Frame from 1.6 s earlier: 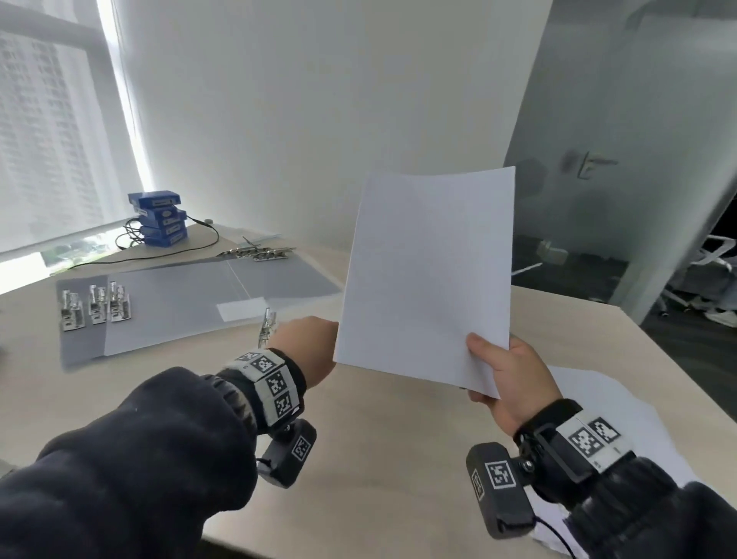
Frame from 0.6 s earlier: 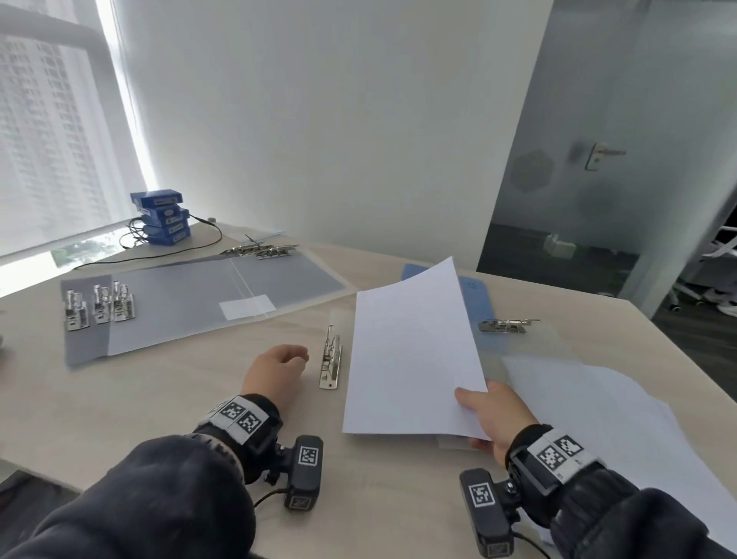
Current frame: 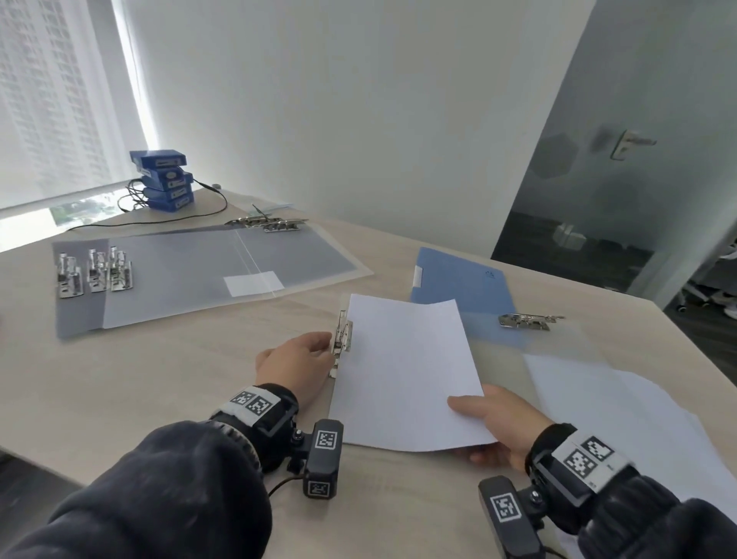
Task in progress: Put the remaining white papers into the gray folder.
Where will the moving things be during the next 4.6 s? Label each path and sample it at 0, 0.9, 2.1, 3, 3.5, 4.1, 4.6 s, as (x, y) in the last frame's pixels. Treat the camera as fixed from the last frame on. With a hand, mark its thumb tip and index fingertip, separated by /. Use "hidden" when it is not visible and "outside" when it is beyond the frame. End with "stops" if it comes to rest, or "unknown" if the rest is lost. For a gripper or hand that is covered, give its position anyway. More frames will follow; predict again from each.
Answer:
sheaf of white paper: (403, 375) (421, 373) stops
left hand: (326, 344)/(333, 332) (325, 345)/(333, 333) (342, 337)/(340, 320) (337, 345)/(335, 326) (516, 420)/(535, 422) (595, 474)/(609, 479) (584, 468)/(600, 473)
right hand: (449, 401)/(445, 406) (482, 360)/(478, 355) (485, 360)/(479, 360) (481, 363)/(475, 364) (612, 407)/(598, 406) outside outside

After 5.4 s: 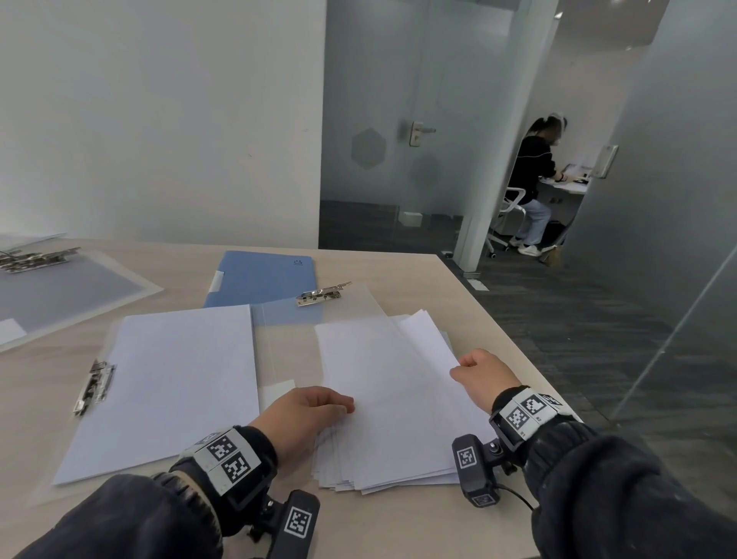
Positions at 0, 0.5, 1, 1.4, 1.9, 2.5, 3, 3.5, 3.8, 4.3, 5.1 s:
translucent clip folder: (286, 360) (286, 360) (261, 363) (219, 412) (219, 412) (219, 412) (219, 412) (219, 412) (219, 412) (219, 412) (104, 417)
sheaf of white paper: (394, 398) (395, 393) (408, 374) (454, 292) (415, 276) (352, 302) (351, 312) (353, 299) (354, 309) (391, 305) (276, 340)
left hand: (340, 408)/(352, 408) (340, 409)/(351, 409) (301, 404)/(310, 409) (293, 388)/(300, 390) (293, 329)/(286, 304) (284, 295)/(283, 277) (289, 315)/(280, 275) (287, 296)/(288, 278) (290, 335)/(290, 314) (281, 368)/(281, 350) (116, 460)/(128, 451)
right hand: (457, 371)/(458, 371) (447, 365)/(450, 376) (475, 363)/(472, 353) (504, 324)/(495, 311) (462, 312)/(452, 298) (404, 315)/(399, 300) (388, 308)/(393, 289) (387, 289)/(385, 284) (386, 315)/(382, 311) (406, 319)/(407, 327) (287, 346)/(290, 354)

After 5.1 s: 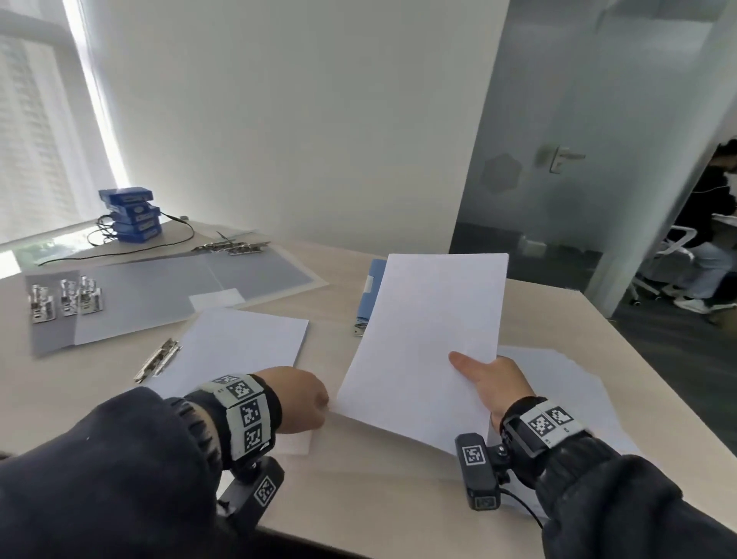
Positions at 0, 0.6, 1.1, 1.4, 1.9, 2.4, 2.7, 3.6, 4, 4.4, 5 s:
translucent clip folder: (322, 375) (261, 412) stops
sheaf of white paper: (426, 346) (387, 287) (374, 343) (368, 422) (361, 412) (362, 407) (361, 407) (350, 404) stops
left hand: (318, 410)/(318, 407) (324, 306)/(332, 284) (325, 334)/(333, 333) (312, 391)/(316, 388) (297, 388)/(302, 390) (311, 354)/(308, 364) (314, 348)/(313, 350) (334, 368)/(332, 341) (333, 371)/(332, 342) (334, 371)/(330, 346) (333, 372)/(326, 351)
right hand: (449, 353)/(448, 361) (410, 325)/(415, 319) (440, 318)/(432, 322) (420, 379)/(418, 380) (420, 378)/(411, 376) (422, 370)/(420, 350) (414, 350)/(415, 345) (390, 329)/(390, 328) (371, 319)/(378, 294) (368, 337)/(344, 311) (370, 343)/(342, 326)

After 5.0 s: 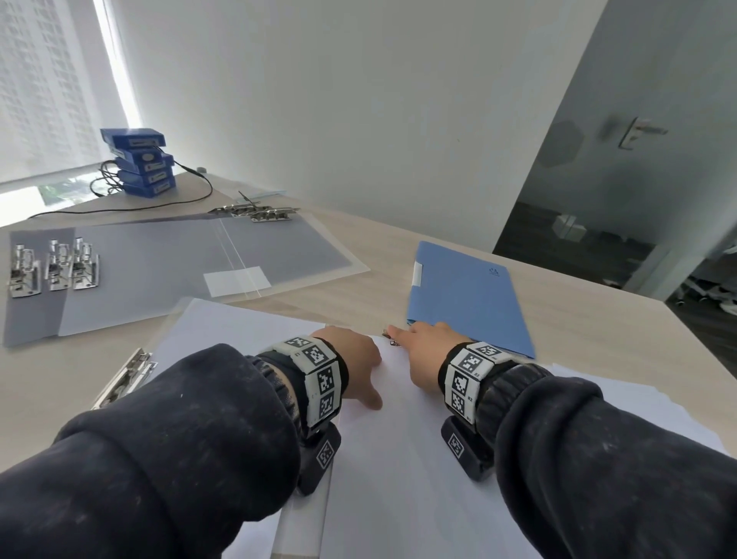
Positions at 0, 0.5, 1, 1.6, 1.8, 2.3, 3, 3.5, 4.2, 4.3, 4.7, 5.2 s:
translucent clip folder: (305, 507) (305, 507) (305, 507) (305, 507) (305, 501) outside (437, 482) (417, 464) (445, 320) (459, 308) (454, 302) (473, 310)
sheaf of white paper: (228, 328) (228, 328) (228, 328) (228, 328) (228, 328) (289, 350) hidden hidden hidden hidden hidden hidden
left hand: (382, 401)/(370, 364) (384, 399)/(376, 360) (384, 388)/(377, 349) (189, 384)/(150, 365) (173, 374)/(149, 382) (416, 300)/(412, 235) (412, 432)/(378, 393) (345, 415)/(330, 422) (359, 369)/(350, 318) (365, 365)/(362, 315) (370, 396)/(362, 367) (410, 326)/(410, 331)
right hand: (427, 362)/(389, 332) (422, 366)/(389, 331) (433, 392)/(425, 353) (508, 431)/(504, 430) (503, 434)/(504, 431) (486, 425)/(489, 422) (499, 419)/(488, 449) (479, 449)/(484, 466) (500, 374)/(512, 356) (509, 369)/(524, 354) (487, 412)/(491, 404) (533, 371)/(532, 379)

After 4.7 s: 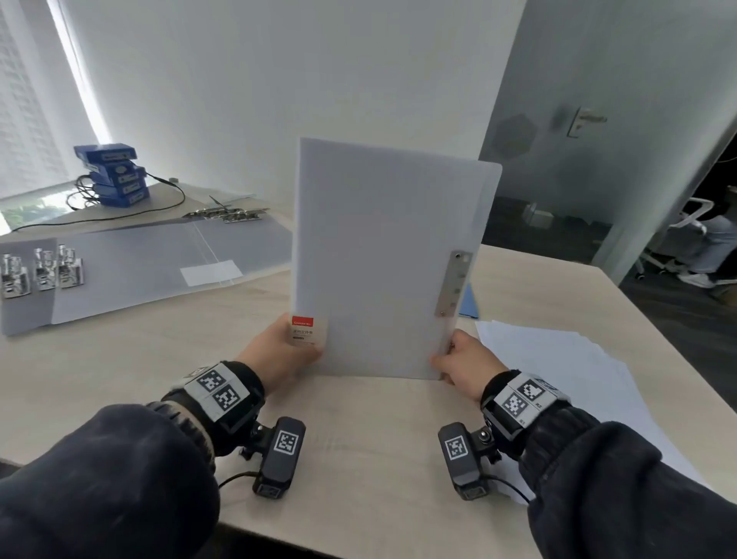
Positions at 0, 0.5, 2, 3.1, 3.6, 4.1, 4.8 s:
translucent clip folder: (386, 263) (410, 273) (438, 269) stops
sheaf of white paper: (576, 375) (576, 375) (576, 375) (576, 375) (535, 409) (522, 406) (521, 406)
left hand: (326, 349)/(320, 328) (361, 294)/(364, 300) (487, 381)/(488, 366) (504, 398)/(493, 370) (497, 398)/(491, 361) (482, 396)/(477, 348) (483, 397)/(481, 349)
right hand: (429, 358)/(433, 352) (469, 323)/(468, 330) (640, 394)/(628, 392) (626, 422)/(627, 438) (618, 404)/(610, 409) (619, 401)/(615, 403) (605, 389)/(607, 371)

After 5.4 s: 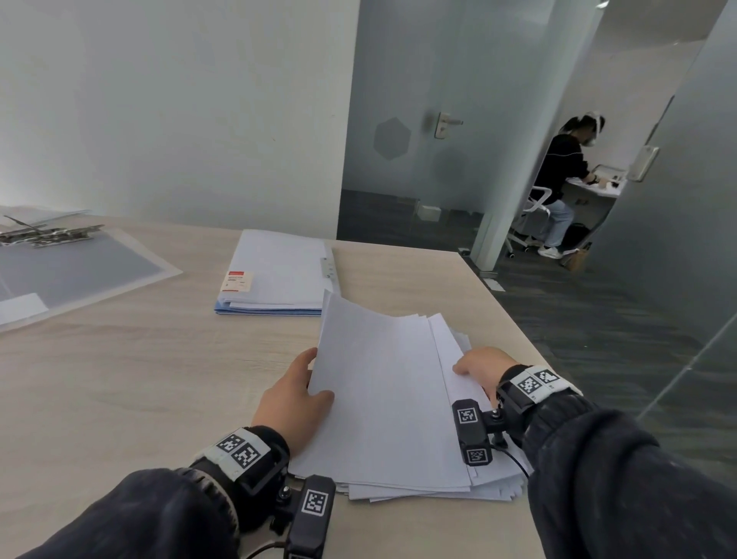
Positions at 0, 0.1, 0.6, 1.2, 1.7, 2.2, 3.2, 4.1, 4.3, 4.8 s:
sheaf of white paper: (382, 398) (382, 396) (372, 395) (271, 289) (231, 311) (222, 309) (234, 323) (239, 315) (252, 320) (184, 321)
left hand: (327, 395)/(327, 348) (328, 394)/(326, 347) (308, 386)/(303, 348) (192, 336)/(201, 309) (156, 345)/(166, 308) (169, 323)/(163, 297) (189, 364)/(189, 342) (199, 372)/(200, 342) (205, 400)/(209, 373) (138, 344)/(152, 358)
right hand: (459, 362)/(462, 372) (463, 359)/(462, 368) (423, 382)/(419, 364) (328, 325)/(320, 310) (269, 337)/(271, 327) (299, 174)/(307, 225) (265, 306)/(281, 290) (276, 328)/(280, 309) (272, 354)/(276, 331) (258, 346)/(256, 353)

